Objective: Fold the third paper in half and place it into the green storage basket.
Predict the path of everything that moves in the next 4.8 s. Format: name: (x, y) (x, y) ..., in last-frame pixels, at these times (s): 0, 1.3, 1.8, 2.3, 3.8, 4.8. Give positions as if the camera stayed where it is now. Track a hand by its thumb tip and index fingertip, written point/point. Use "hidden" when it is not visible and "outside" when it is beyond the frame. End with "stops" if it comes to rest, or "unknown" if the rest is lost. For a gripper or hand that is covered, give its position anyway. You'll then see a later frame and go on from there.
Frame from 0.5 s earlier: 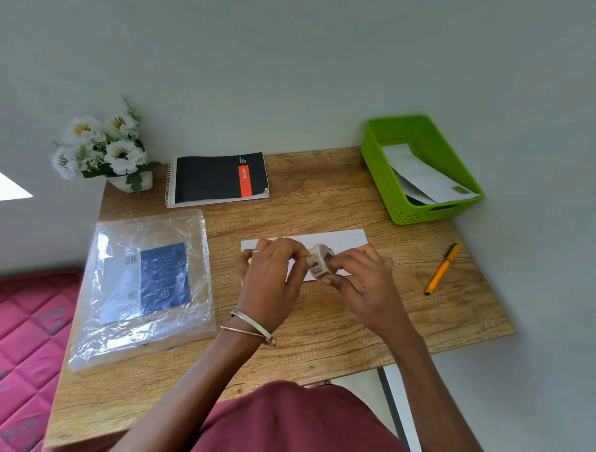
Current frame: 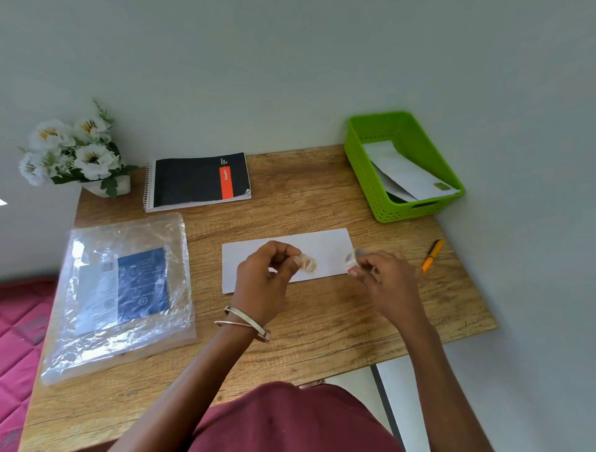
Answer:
roll of stamps: (357, 261) (397, 247) stops
small orange postage stamp: (306, 264) (339, 251) (340, 238) (340, 239) hidden (339, 237)
left hand: (297, 258)/(300, 257) (318, 244)/(323, 238) (331, 233)/(331, 225) (336, 237)/(333, 232) (327, 242)/(328, 231) (307, 238)/(311, 228)
right hand: (350, 266)/(353, 264) (344, 256)/(340, 250) (346, 238)/(341, 235) (346, 236)/(338, 233) (349, 260)/(338, 239) (339, 252)/(351, 243)

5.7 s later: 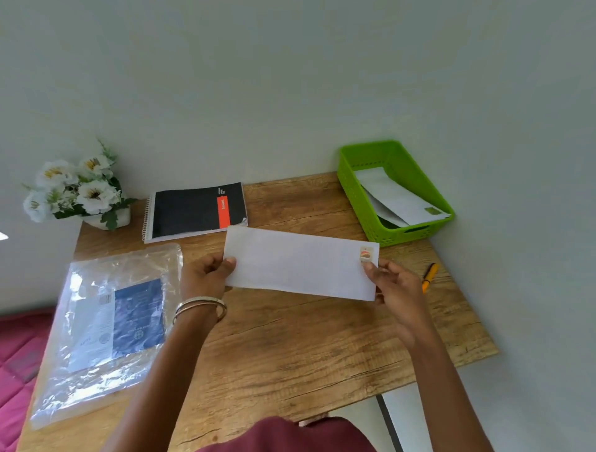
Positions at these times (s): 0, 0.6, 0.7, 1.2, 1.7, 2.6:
white envelope: (301, 264) (411, 187) (419, 185) (405, 190) (403, 197) (403, 197)
roll of stamps: (393, 272) (393, 272) (393, 272) (393, 272) (393, 272) (405, 277)
small orange postage stamp: (366, 253) (469, 209) (466, 203) (442, 199) (436, 213) (436, 213)
left hand: (233, 255)/(233, 255) (327, 162)/(324, 157) (339, 171)/(340, 167) (348, 203)/(351, 199) (385, 277)/(377, 256) (417, 288)/(395, 262)
right hand: (366, 264)/(365, 261) (463, 215)/(462, 213) (459, 207)/(457, 204) (434, 204)/(456, 199) (429, 263)/(440, 268) (436, 291)/(438, 288)

